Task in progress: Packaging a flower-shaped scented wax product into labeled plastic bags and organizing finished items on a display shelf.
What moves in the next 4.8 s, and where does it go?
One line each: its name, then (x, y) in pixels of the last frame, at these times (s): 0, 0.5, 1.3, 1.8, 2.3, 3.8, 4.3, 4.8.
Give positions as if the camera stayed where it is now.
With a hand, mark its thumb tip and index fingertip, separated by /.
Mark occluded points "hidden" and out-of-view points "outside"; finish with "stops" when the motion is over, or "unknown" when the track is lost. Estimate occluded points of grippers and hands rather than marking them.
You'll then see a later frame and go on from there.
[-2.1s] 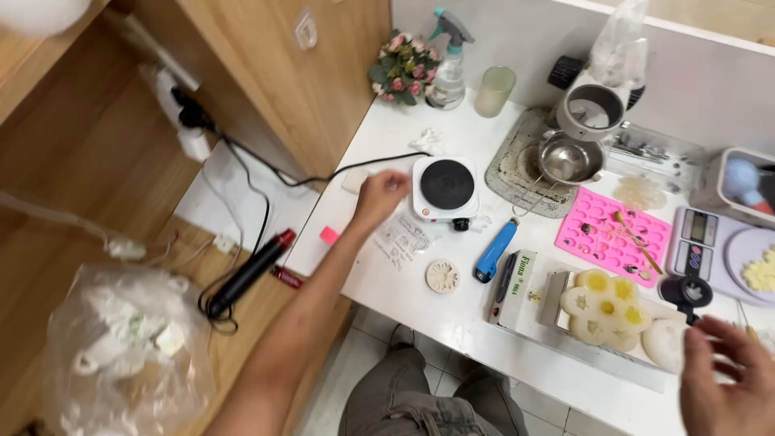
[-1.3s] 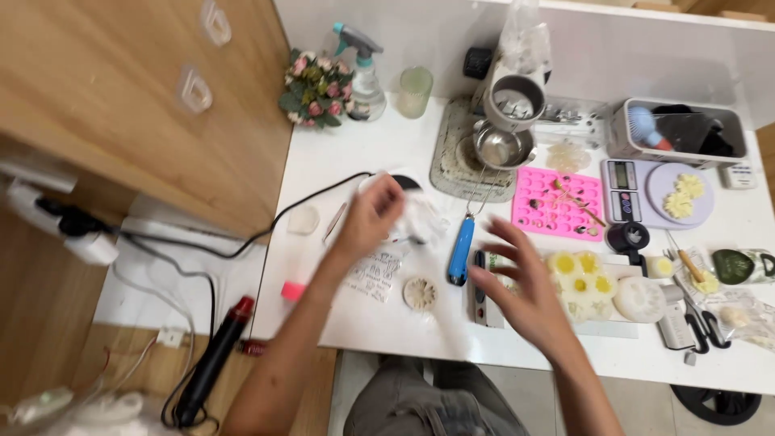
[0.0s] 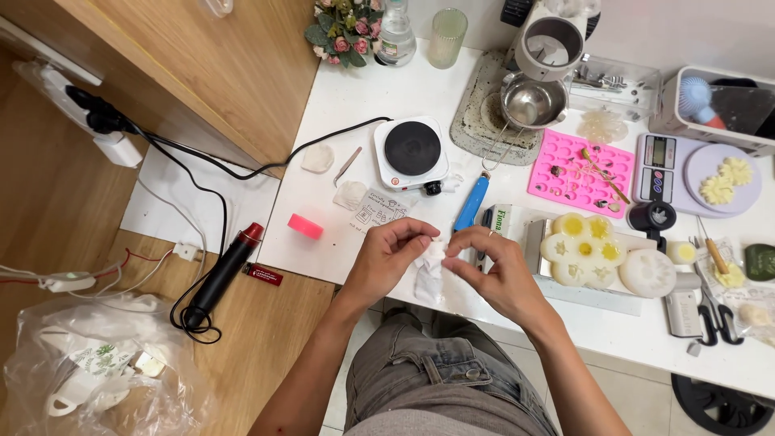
white tissue: (430, 269) (444, 277) (473, 273) (483, 273) (489, 278) (498, 273) (501, 263) (505, 255)
left hand: (427, 241)/(436, 236) (448, 257)/(446, 246) (474, 267)/(471, 254) (485, 267)/(480, 254) (491, 262)/(491, 252) (497, 266)/(510, 231) (494, 248)/(519, 219) (503, 234)/(520, 213)
right hand: (446, 267)/(451, 250) (460, 256)/(463, 256) (480, 274)/(492, 265) (487, 279)/(500, 267) (489, 269)/(506, 267) (499, 274)/(516, 265) (499, 260)/(514, 255) (503, 247)/(511, 246)

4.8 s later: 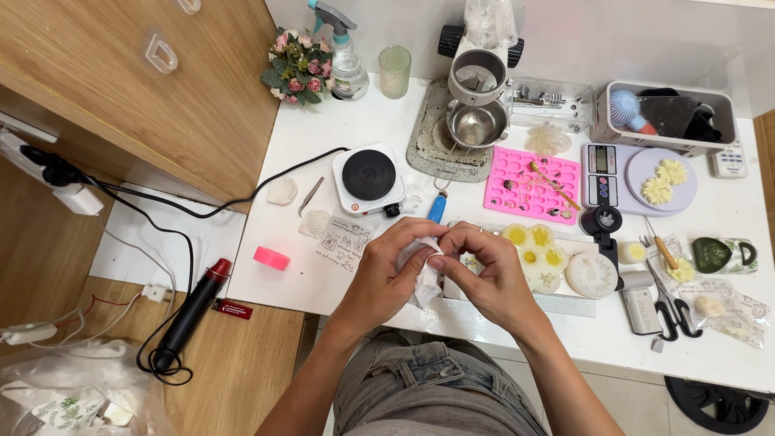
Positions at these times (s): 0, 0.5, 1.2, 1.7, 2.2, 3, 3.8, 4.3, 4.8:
white tissue: (424, 271) (426, 285) (428, 262) (419, 254) (419, 252) (411, 306) (406, 303) (384, 292) (341, 283)
left hand: (430, 251)/(442, 230) (436, 254)/(437, 235) (428, 257)/(425, 248) (429, 256)/(427, 243) (427, 254)/(423, 250) (429, 289)/(423, 277) (417, 280)/(417, 274) (398, 260)/(410, 254) (353, 245)/(362, 243)
right hand: (433, 263)/(442, 262) (449, 262)/(449, 261) (442, 262)/(440, 254) (434, 258)/(432, 253) (430, 258)/(427, 241) (437, 282)/(431, 273) (433, 277)/(424, 275) (421, 272)/(416, 260) (483, 296)/(478, 292)

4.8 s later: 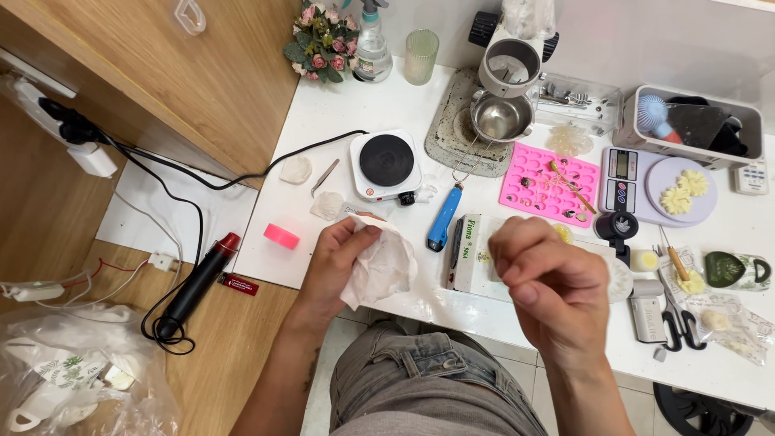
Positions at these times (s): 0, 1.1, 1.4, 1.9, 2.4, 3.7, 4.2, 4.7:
white tissue: (380, 264) (283, 232) (294, 175) (308, 104) stops
small printed plastic bag: (363, 212) (363, 212) (363, 212) (363, 212) (363, 212) (429, 264) (515, 244) (663, 259)
left hand: (373, 230)/(382, 228) (270, 220)/(266, 211) (281, 170)/(281, 170) (314, 150)/(298, 129) (361, 226)/(333, 216) (439, 222)/(444, 215) (526, 250)/(517, 218) (685, 230)/(672, 222)
right hand: (518, 290)/(510, 286) (547, 269)/(532, 273) (523, 275)/(512, 282) (512, 314)/(504, 296) (442, 336)/(447, 335) (458, 271)/(470, 214) (546, 260)/(567, 208) (760, 231)/(768, 208)

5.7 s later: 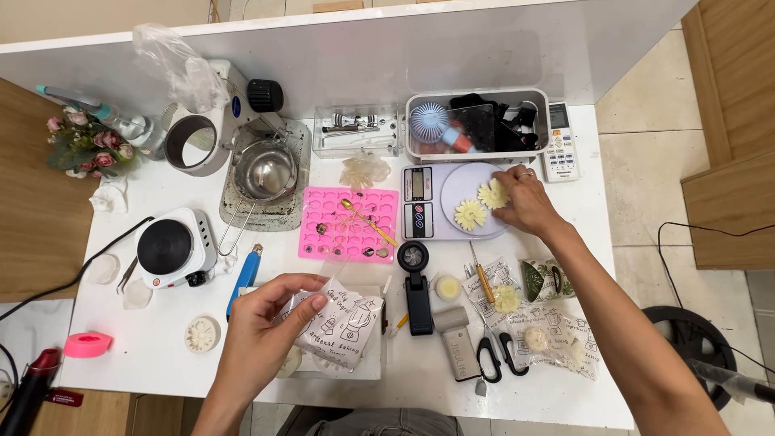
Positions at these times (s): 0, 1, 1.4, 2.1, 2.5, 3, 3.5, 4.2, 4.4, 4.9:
small printed plastic bag: (338, 325) (318, 324) (290, 358) (239, 378) (232, 383) (204, 413) (220, 375) (163, 294) (171, 266) (198, 260)
pale yellow wax flower: (493, 194) (503, 193) (366, 270) (273, 318) (257, 321) (262, 300) (239, 302) (174, 259) (173, 254) (202, 274)
left hand: (320, 302)/(321, 290) (304, 306)/(303, 258) (285, 339)/(292, 289) (228, 343)/(244, 286) (224, 339)/(230, 295) (206, 351)/(190, 337) (220, 331)/(207, 308) (147, 269)/(125, 236) (131, 254)/(110, 219) (152, 228)/(146, 221)
right hand: (496, 216)/(495, 173) (523, 196)/(511, 178) (378, 252)/(363, 224) (248, 292)/(261, 262) (230, 300)/(241, 266) (235, 282)/(244, 250) (215, 288)/(229, 267) (192, 251)/(193, 225) (219, 208)/(227, 213) (256, 223)/(264, 219)

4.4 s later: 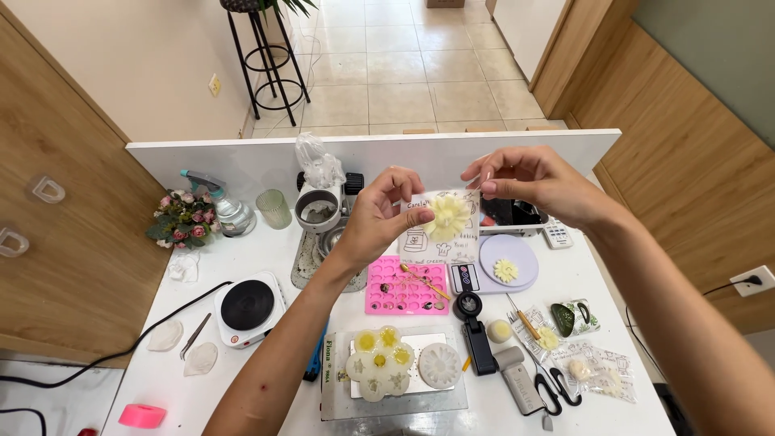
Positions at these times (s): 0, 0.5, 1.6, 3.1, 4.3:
small printed plastic bag: (438, 228) (419, 242) (425, 249) (450, 290) (489, 298)
pale yellow wax flower: (446, 218) (421, 252) (428, 256) (454, 300) (492, 303)
left hand: (430, 214)/(411, 200) (408, 215)/(396, 215) (391, 243)/(393, 221) (436, 269)/(436, 253) (484, 291)/(481, 287)
right hand: (485, 188)/(485, 192) (468, 213)/(465, 215) (464, 234)/(458, 221) (481, 255)/(486, 262) (497, 292)/(493, 290)

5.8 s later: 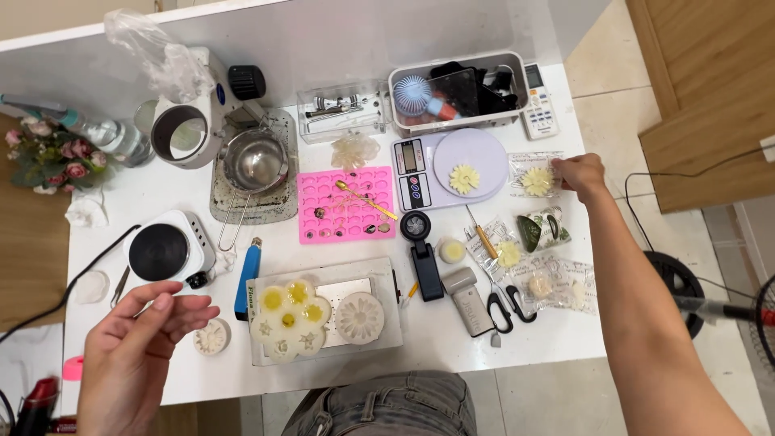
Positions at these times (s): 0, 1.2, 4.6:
small printed plastic bag: (535, 176) (489, 211) hidden
pale yellow wax flower: (536, 180) (494, 212) hidden
left hand: (162, 298)/(179, 286) (114, 396)/(141, 382) unknown
right hand: (551, 161)/(556, 167) (452, 236)/(457, 236) unknown

